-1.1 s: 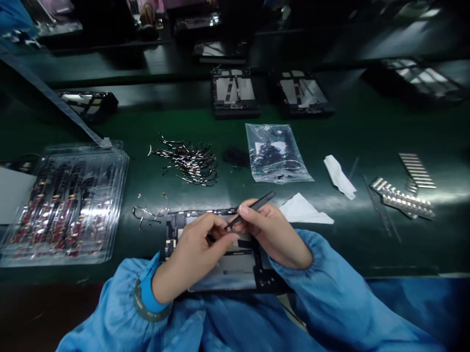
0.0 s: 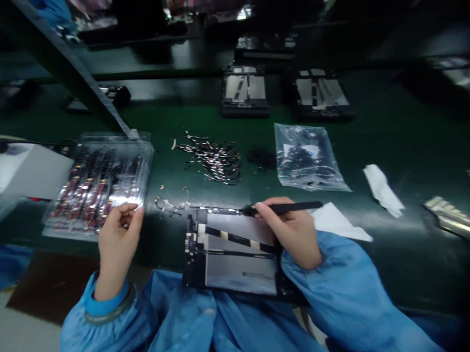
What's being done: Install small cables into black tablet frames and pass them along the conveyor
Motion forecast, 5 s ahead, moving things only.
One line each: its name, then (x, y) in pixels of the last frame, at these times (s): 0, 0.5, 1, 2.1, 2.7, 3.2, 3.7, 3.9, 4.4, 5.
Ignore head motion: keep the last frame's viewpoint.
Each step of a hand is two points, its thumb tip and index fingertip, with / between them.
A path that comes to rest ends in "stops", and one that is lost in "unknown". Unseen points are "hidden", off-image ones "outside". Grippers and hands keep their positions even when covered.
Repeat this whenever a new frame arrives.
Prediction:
black tweezers: (285, 207) (289, 208) (288, 209) (286, 209) (285, 210) (267, 241) (263, 251) (235, 246) (228, 242) (287, 222)
small black flex cable: hidden hidden hidden hidden hidden hidden (148, 193) (213, 201) (225, 207) (247, 219)
left hand: (144, 209)/(138, 207) (102, 198)/(97, 194) (104, 201)/(111, 205) (96, 198)/(93, 187) (100, 194)/(101, 193) (116, 198)/(114, 195) (144, 195)/(148, 192) (210, 214)/(211, 214) (228, 224)/(231, 223) (239, 228)/(237, 225)
right hand: (259, 205)/(260, 209) (257, 206)/(263, 207) (258, 205)/(263, 207) (261, 205)/(266, 205) (277, 200)/(266, 207) (257, 233)/(244, 227) (245, 236)/(236, 227) (228, 228)/(217, 219) (235, 224)/(228, 220) (254, 212)/(243, 209)

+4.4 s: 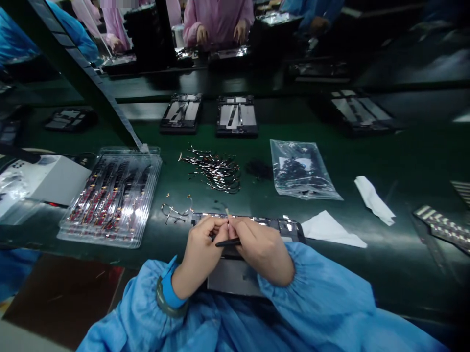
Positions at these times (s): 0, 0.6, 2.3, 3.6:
black tweezers: (229, 242) (280, 222) hidden hidden
small black flex cable: (225, 211) (245, 221) (245, 220) (254, 221)
left hand: (229, 226)/(232, 225) (238, 228)/(236, 227) (173, 227)/(177, 215) (229, 230)/(244, 226)
right hand: (235, 226)/(229, 223) (250, 213)/(242, 211) (254, 230)/(246, 222) (269, 235)/(259, 227)

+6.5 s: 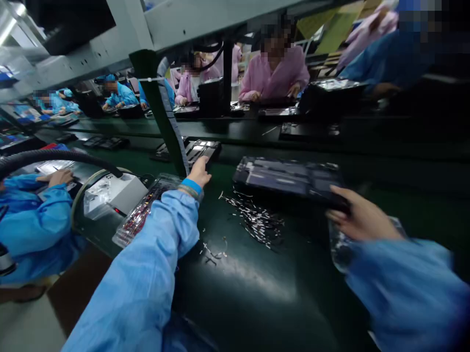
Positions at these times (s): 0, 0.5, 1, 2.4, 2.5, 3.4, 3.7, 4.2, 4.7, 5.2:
black tweezers: hidden hidden outside (443, 312) (446, 314) (340, 318) (358, 313) (349, 313) (343, 313) (352, 315)
black tablet frame: (288, 181) (257, 162) stops
black tablet frame: (201, 151) (199, 146) hidden (281, 339) (282, 341) (283, 349) stops

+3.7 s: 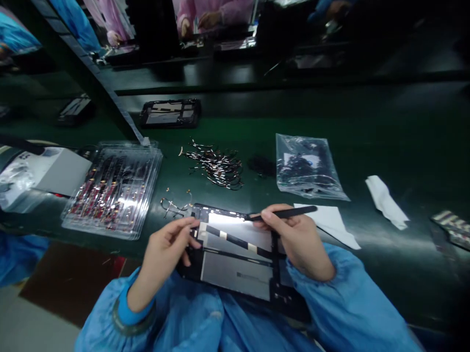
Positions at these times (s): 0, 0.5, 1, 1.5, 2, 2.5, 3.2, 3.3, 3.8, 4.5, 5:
black tweezers: (285, 213) (281, 216) (277, 217) (282, 216) (284, 217) (286, 217) (294, 227) (272, 232) (229, 233) (235, 231) (242, 231)
small black flex cable: hidden hidden hidden hidden hidden hidden (134, 190) (155, 193) (194, 203) (210, 230) (209, 213)
small black flex cable: hidden hidden hidden hidden hidden hidden hidden (178, 198) (165, 196) (147, 193) (147, 193)
left hand: (192, 229)/(193, 222) (92, 273)/(90, 286) (87, 263)/(71, 269) (104, 217)/(99, 212) (126, 203)/(124, 200) (126, 204)/(122, 198) (131, 200)/(137, 200) (150, 201)/(155, 201) (189, 220)/(192, 219) (187, 221)/(187, 202) (210, 228)/(216, 226)

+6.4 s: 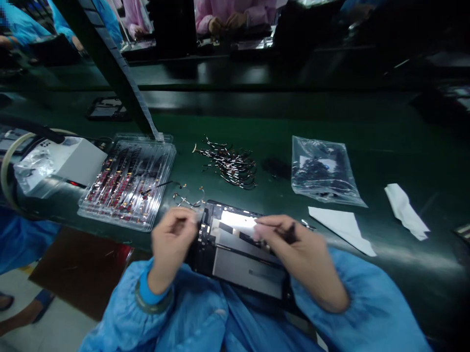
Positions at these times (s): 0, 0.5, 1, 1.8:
small black flex cable: (253, 225) (260, 218) (257, 217) (261, 221)
left hand: (193, 216)/(193, 220) (86, 234)/(96, 240) unknown
right hand: (259, 224)/(253, 225) (272, 231)/(262, 220) (269, 231)/(259, 220) (288, 238)/(270, 226)

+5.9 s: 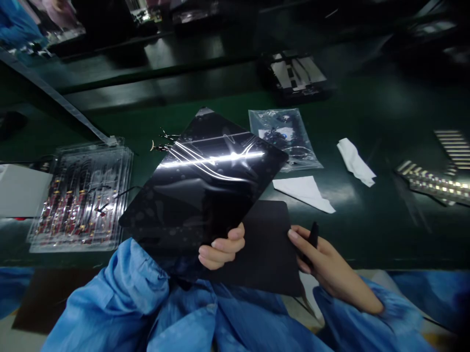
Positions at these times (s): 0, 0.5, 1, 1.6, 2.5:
black tweezers: (312, 240) (333, 255) (276, 228) (201, 191) (292, 145)
black tablet frame: hidden (243, 246) (210, 93) (162, 91) (162, 91)
black foam sheet: (261, 249) (286, 292) (233, 117) (179, 111) (179, 111)
right hand: (285, 231)/(278, 235) (319, 247)/(280, 228) (255, 81)/(265, 100) (171, 204)/(175, 201) (285, 148)/(284, 152)

